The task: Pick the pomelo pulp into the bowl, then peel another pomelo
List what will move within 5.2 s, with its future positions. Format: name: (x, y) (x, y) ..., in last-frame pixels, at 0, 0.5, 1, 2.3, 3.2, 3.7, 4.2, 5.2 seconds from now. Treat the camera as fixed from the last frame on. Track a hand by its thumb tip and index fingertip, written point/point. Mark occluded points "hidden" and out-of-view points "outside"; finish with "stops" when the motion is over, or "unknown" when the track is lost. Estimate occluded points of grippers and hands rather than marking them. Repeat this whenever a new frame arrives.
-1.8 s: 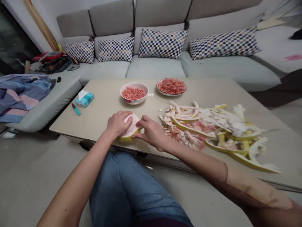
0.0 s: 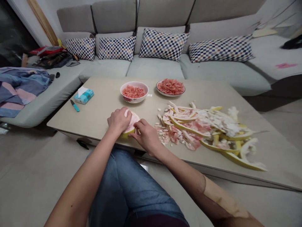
partly peeled yellow pomelo: (129, 124) (131, 125) (131, 125) (131, 127) (130, 126) (126, 125) (119, 127) (129, 130)
small piece of pomelo rind: hidden hidden (131, 133) hidden (128, 135) (151, 144) hidden hidden
left hand: (128, 112)/(127, 110) (130, 113)/(128, 111) (129, 112)/(126, 111) (130, 112)/(126, 112) (125, 112)/(124, 111) (121, 111)/(121, 110) (109, 117)/(114, 112) (128, 127)/(131, 119)
right hand: (131, 133)/(134, 130) (132, 135)/(136, 135) (130, 135)/(131, 134) (129, 138)/(127, 137) (127, 136)/(124, 135) (143, 141)/(140, 143) (164, 116)/(164, 107) (141, 128)/(137, 122)

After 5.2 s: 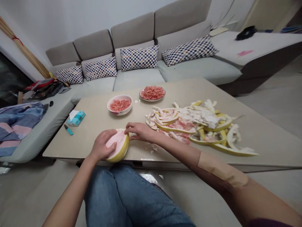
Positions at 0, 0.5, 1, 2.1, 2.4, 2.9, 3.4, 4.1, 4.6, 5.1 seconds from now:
strip of pomelo rind: hidden hidden (131, 136) (130, 137) (130, 136) (129, 139) (129, 142) (125, 148) (122, 151) (128, 140)
left hand: (115, 142)/(118, 133) (117, 141)/(121, 133) (116, 140)/(119, 133) (115, 140)/(119, 133) (115, 140)/(118, 132) (115, 138)/(118, 131) (115, 138)/(118, 131) (116, 137)/(120, 131) (114, 135)/(118, 130) (117, 134)/(118, 127)
right hand: (129, 140)/(124, 134) (131, 139)/(130, 138) (131, 143)/(131, 137) (127, 143)/(127, 138) (127, 144)/(127, 138) (126, 145)/(127, 140) (126, 147)/(126, 143) (124, 153)/(124, 146) (121, 154)/(122, 149) (128, 144)/(127, 140)

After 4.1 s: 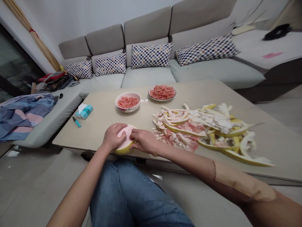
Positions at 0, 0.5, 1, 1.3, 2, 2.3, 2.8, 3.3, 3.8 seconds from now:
strip of pomelo rind: (132, 144) (129, 146) (136, 136) (134, 141) (134, 144) (133, 146) (147, 137) (147, 141) (148, 146)
right hand: (130, 148)/(131, 142) (127, 149)/(128, 145) (135, 140)/(134, 136) (132, 146)/(133, 140) (131, 147)/(132, 142) (130, 148)/(132, 144) (128, 149)/(130, 147) (126, 149)/(127, 149) (126, 151)/(126, 150)

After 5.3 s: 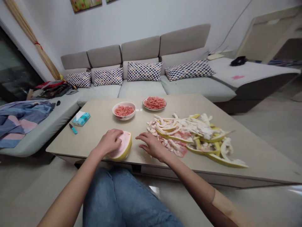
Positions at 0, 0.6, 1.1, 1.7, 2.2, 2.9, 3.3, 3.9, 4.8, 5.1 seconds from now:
strip of pomelo rind: hidden hidden hidden (132, 143) (131, 141) (130, 143) (130, 144) (128, 145) (124, 148) (126, 144)
right hand: (140, 145)/(135, 140) (132, 139)/(129, 133) (131, 142)/(130, 139) (131, 148)/(132, 142) (130, 147)/(131, 139) (128, 148)/(130, 143) (127, 152)/(131, 145) (124, 153)/(127, 148) (121, 155)/(123, 150) (125, 149)/(127, 145)

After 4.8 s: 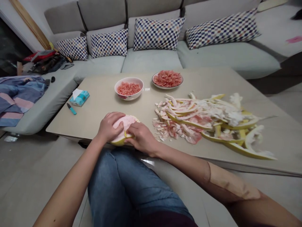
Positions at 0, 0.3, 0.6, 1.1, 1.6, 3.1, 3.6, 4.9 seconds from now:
partly peeled yellow pomelo: (125, 130) (125, 128) (125, 127) (126, 127) (125, 127) (127, 126) (127, 126) (132, 126)
strip of pomelo rind: (127, 133) (130, 129) (131, 130) (130, 132) (131, 132) (133, 136) (130, 138) (138, 133)
left hand: (122, 122)/(126, 117) (123, 118)/(125, 113) (123, 116)/(124, 112) (122, 116)/(124, 112) (123, 116)/(124, 111) (125, 117)/(126, 111) (122, 114)/(123, 109) (130, 116)/(131, 112)
right hand: (124, 140)/(127, 136) (128, 134)/(131, 130) (129, 134)/(129, 128) (125, 138)/(127, 132) (127, 137)/(129, 129) (129, 137)/(134, 135) (127, 135)/(129, 137) (137, 134)/(138, 131)

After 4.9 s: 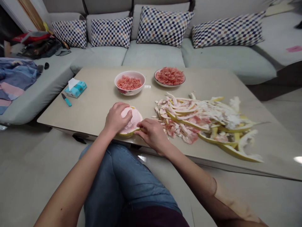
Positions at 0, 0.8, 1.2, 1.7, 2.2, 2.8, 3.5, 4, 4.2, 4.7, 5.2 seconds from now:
partly peeled yellow pomelo: (130, 122) (130, 121) (130, 121) (126, 122) (125, 124) (128, 126) (126, 127) (130, 131) (130, 132) (129, 131) (126, 130)
strip of pomelo rind: (137, 129) (136, 133) (137, 133) (147, 137) hidden hidden hidden hidden hidden hidden hidden
left hand: (129, 111)/(130, 107) (129, 111)/(130, 107) (128, 111)/(129, 107) (124, 111)/(126, 107) (121, 120)/(123, 111) (125, 124)/(126, 113) (127, 120)/(123, 110) (130, 126)/(131, 114) (130, 127)/(132, 115) (131, 126)/(133, 114) (124, 123)/(124, 113)
right hand: (135, 130)/(137, 128) (134, 132)/(135, 134) (135, 134)/(134, 134) (147, 137)/(144, 137) (146, 121)/(143, 112) (168, 107)/(163, 105) (134, 139)/(134, 140) (144, 121)/(143, 117) (141, 121)/(139, 120) (141, 118)/(139, 118) (164, 109)/(157, 106)

